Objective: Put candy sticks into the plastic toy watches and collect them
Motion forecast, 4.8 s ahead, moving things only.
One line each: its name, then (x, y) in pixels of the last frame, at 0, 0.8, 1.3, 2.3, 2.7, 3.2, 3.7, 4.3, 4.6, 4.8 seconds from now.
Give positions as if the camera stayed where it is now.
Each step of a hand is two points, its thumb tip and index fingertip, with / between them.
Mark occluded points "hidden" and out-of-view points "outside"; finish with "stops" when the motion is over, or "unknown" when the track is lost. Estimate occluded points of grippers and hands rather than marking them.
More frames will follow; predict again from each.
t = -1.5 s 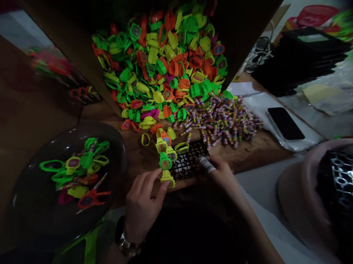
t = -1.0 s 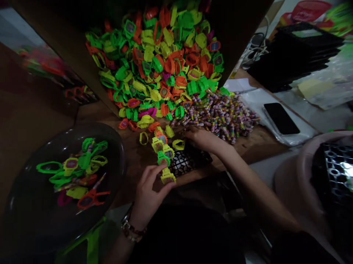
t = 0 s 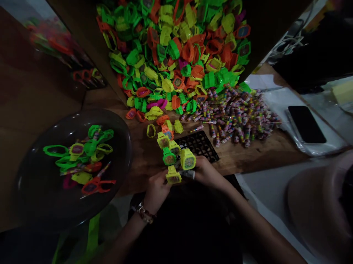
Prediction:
black plastic grid tray: (195, 150) (192, 150) (192, 150) (193, 148) (193, 153) (177, 179) (177, 184) (181, 169) (181, 163) (176, 163)
yellow toy watch with candy stick: (188, 159) (185, 158) (185, 162) (177, 162) (178, 159) hidden hidden (164, 184) (165, 180) (166, 178)
yellow toy watch with candy stick: (104, 149) (104, 149) (104, 149) (104, 149) (104, 149) (104, 149) (145, 153) (192, 158) (189, 155) (183, 139)
left hand: (172, 177)/(174, 176) (172, 176)/(175, 174) (170, 178)/(172, 177) (187, 162)/(171, 137) (190, 168)/(165, 138) (173, 185)/(165, 158) (171, 182)/(162, 157) (158, 156)/(156, 138) (158, 149)/(164, 133) (161, 147)/(166, 134)
right hand: (179, 171)/(178, 173) (178, 170)/(178, 173) (179, 171)/(179, 176) (181, 168)/(179, 173) (174, 170)/(171, 173) (112, 160)/(107, 159) (86, 174)/(88, 170) (213, 154)/(200, 147) (210, 148)/(199, 146) (177, 147)/(173, 144)

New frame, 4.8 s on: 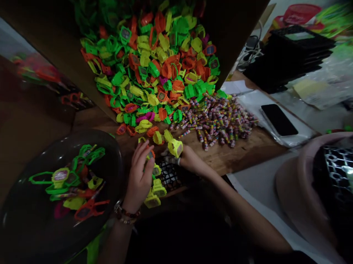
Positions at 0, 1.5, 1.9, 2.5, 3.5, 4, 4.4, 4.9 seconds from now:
black plastic grid tray: (168, 174) hidden (174, 176) (178, 170) (175, 171) (177, 173) (171, 175) (175, 179)
yellow toy watch with candy stick: (159, 191) hidden (161, 191) (161, 191) (160, 197) (160, 197) (159, 201) (159, 193)
yellow toy watch with candy stick: (175, 147) hidden (160, 154) (157, 156) (161, 160) (162, 160) (161, 160) hidden
yellow toy watch with candy stick: (95, 183) hidden (53, 175) (176, 166) (178, 165) (166, 178) (165, 180) (165, 174)
green toy watch with candy stick: hidden hidden hidden hidden (87, 154) (87, 154) (87, 154) (69, 164)
right hand: (169, 157)/(165, 155) (73, 198)/(78, 193) (41, 172)/(25, 166) (171, 175)/(168, 176) (170, 178)/(167, 181) (170, 183)/(164, 185) (178, 181)/(169, 181) (79, 181)/(82, 177)

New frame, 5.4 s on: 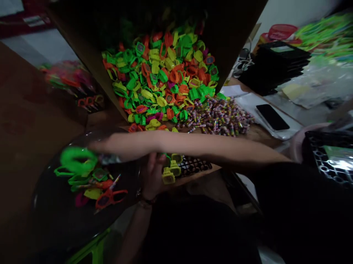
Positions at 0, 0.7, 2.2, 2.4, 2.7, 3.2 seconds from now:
black plastic grid tray: (190, 165) (191, 155) (194, 144) (194, 139) (184, 121) (176, 111)
yellow toy watch with candy stick: (175, 169) (178, 168) (171, 149) (170, 143) (144, 113) (135, 104)
yellow toy watch with candy stick: hidden (174, 141) (171, 118) (172, 109) (160, 81) (152, 67)
yellow toy watch with candy stick: (176, 157) (179, 156) (175, 137) (176, 131) (156, 103) (149, 94)
green toy watch with candy stick: (78, 159) (190, 172) (182, 157) (181, 153) (154, 123) (148, 118)
left hand: (164, 154)/(162, 145) (178, 148)/(166, 133) (175, 158)/(152, 136) (170, 155)/(143, 129) (145, 139)/(124, 126) (155, 147)/(140, 133)
right hand: (115, 141)/(115, 144) (187, 176)/(184, 178) (212, 124)/(213, 116) (213, 129)/(209, 127) (206, 116)/(202, 112) (197, 107)/(196, 102)

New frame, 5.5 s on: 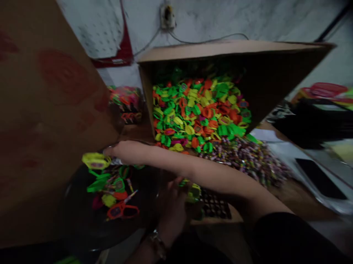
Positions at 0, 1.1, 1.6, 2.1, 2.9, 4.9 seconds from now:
black plastic grid tray: (211, 205) (215, 189) (215, 200) (215, 197) (216, 192) hidden
green toy watch with candy stick: (139, 166) (139, 166) (139, 166) (148, 186) (227, 151) hidden
green toy watch with candy stick: hidden (125, 171) (125, 171) (125, 171) (125, 171) (123, 148)
left hand: (188, 196)/(188, 182) (195, 175)/(199, 171) (212, 198)/(204, 177) unknown

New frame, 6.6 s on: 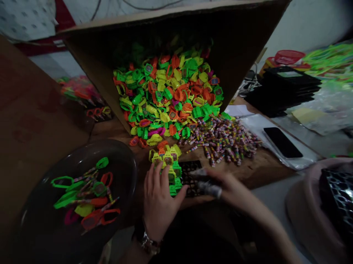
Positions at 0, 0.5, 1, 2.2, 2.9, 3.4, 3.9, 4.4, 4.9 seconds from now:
orange toy watch with candy stick: (106, 179) (101, 176) (93, 173) (196, 189) (188, 157) (182, 161) (181, 159) (184, 165) (183, 165)

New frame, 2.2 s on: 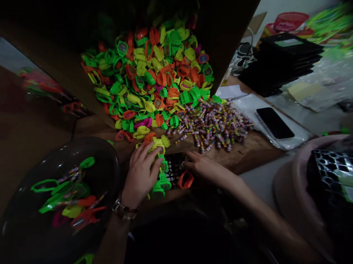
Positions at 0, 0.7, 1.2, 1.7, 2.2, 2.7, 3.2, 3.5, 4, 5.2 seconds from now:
orange toy watch with candy stick: (186, 180) (178, 149) (171, 153) (171, 152) (174, 157) (172, 157) (169, 157) (168, 157) (167, 154) (169, 156)
green toy watch with candy stick: (82, 191) (82, 191) (82, 191) (82, 191) (82, 191) (82, 191) (56, 141) (188, 166) (180, 168) (174, 174)
left hand: (161, 159)/(162, 148) (160, 160)/(162, 148) (161, 162)/(161, 152) (159, 163)/(165, 152) (158, 165)/(167, 155) unknown
right hand: (192, 167)/(186, 167) (171, 160)/(169, 157) (171, 160)/(167, 161) (170, 163)/(165, 161) (174, 166)/(168, 162) (69, 198)/(65, 197) (82, 172)/(70, 165) (174, 175)/(177, 170) (170, 178)/(169, 173) (170, 180)/(166, 179)

